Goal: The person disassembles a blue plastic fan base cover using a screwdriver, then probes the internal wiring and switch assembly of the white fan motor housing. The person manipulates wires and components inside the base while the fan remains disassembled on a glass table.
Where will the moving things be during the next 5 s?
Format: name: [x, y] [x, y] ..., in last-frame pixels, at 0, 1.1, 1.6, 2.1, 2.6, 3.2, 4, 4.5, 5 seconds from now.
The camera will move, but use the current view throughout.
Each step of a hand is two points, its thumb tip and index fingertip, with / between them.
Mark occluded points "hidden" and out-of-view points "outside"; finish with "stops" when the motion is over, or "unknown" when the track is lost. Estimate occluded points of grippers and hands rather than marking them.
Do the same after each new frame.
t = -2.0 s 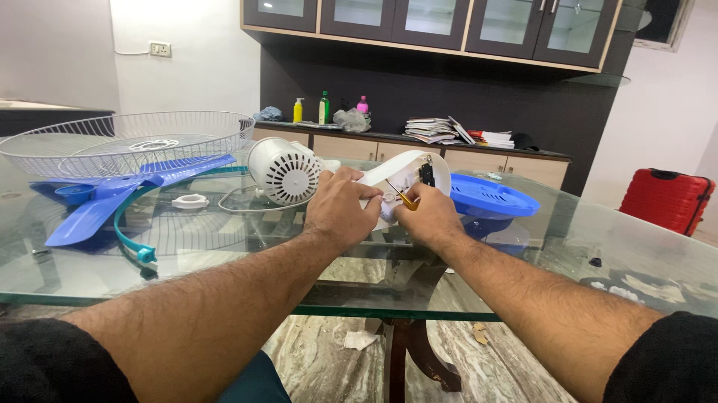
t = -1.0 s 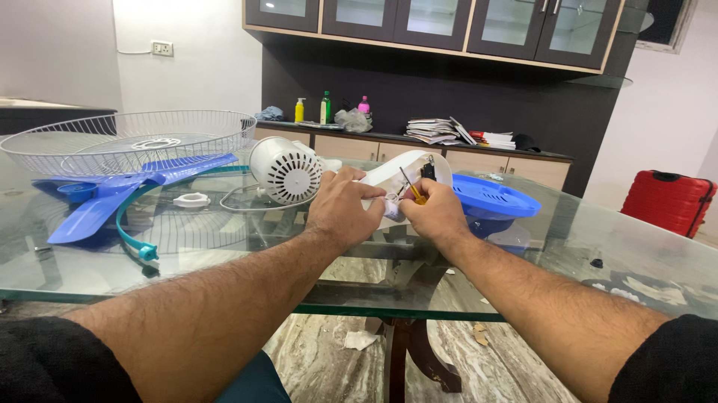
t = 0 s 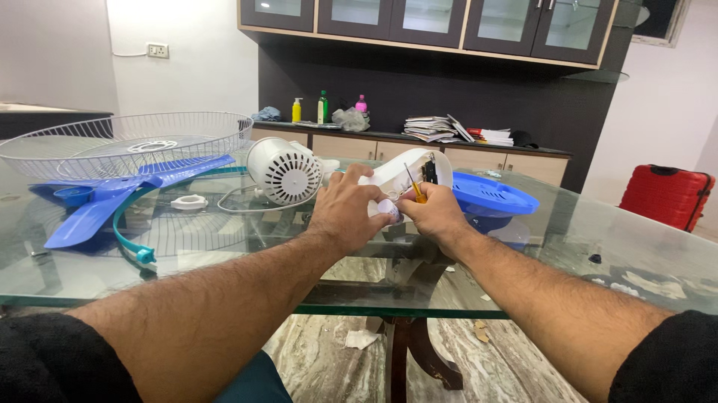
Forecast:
yellow-handled screwdriver: [417, 190] [388, 206] [379, 206] [379, 206] [382, 205] [454, 188] [496, 210] stops
left hand: [393, 224]/[381, 208] [382, 217]/[374, 202] [367, 219]/[358, 200] [369, 219]/[361, 200] [369, 221]/[361, 205] [376, 227]/[365, 210] [377, 225]/[365, 210] [379, 223]/[366, 211] [360, 221]/[371, 202]
right hand: [399, 204]/[402, 204] [383, 216]/[389, 208] [375, 219]/[379, 208] [374, 218]/[383, 208] [378, 215]/[385, 210] [446, 201]/[448, 196] [482, 225]/[482, 223] [479, 224]/[478, 232] [479, 224]/[478, 232]

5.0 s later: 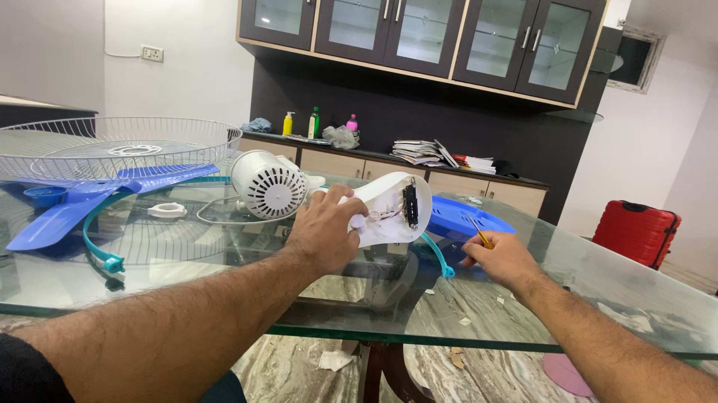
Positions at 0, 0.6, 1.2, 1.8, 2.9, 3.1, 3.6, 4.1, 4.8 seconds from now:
yellow-handled screwdriver: [482, 235] [486, 236] [451, 235] [417, 235] [425, 230] [422, 228] [423, 227] [413, 235] [414, 233]
left hand: [350, 237]/[362, 219] [336, 243]/[345, 212] [320, 239]/[330, 211] [346, 230]/[345, 182] [379, 242]/[384, 213] [382, 244]/[385, 216] [375, 244]/[382, 219] stops
right hand: [467, 247]/[466, 254] [468, 246]/[467, 254] [477, 187]/[470, 199] [410, 242]/[419, 243] [420, 233]/[424, 231] [424, 234]/[426, 234] [422, 233]/[427, 232] [418, 242]/[427, 247] [420, 243]/[429, 248]

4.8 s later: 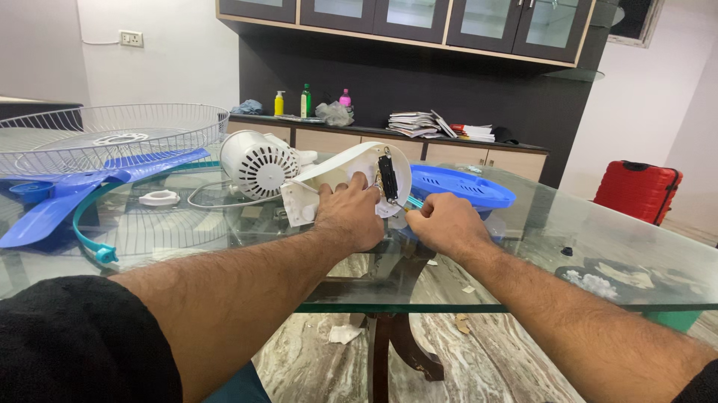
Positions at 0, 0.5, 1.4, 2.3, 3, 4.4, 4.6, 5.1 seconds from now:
left hand: [374, 224]/[372, 200] [374, 227]/[373, 202] [375, 230]/[377, 202] [377, 229]/[375, 221] stops

